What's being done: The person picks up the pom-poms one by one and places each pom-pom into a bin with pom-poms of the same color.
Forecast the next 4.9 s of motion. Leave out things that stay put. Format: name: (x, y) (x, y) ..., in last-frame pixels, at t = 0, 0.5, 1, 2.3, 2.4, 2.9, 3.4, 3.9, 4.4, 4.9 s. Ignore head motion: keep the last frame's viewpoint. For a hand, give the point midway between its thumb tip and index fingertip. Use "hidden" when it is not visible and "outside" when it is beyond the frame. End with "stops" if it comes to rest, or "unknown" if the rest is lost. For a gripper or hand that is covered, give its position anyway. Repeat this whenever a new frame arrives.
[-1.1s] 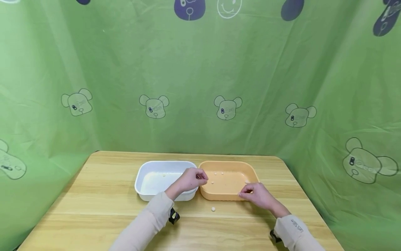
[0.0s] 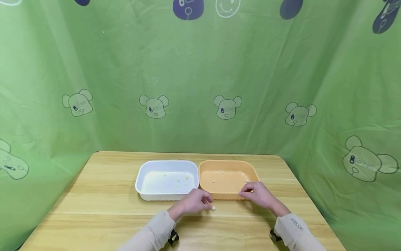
small white pom-pom: (214, 208) (214, 207) (214, 207) (217, 218) (218, 217) (217, 211) (216, 200) (216, 191) (215, 183) (216, 182)
left hand: (222, 204) (223, 207) (223, 208) (227, 218) (228, 218) (227, 212) (226, 202) (226, 192) (226, 184) (226, 183)

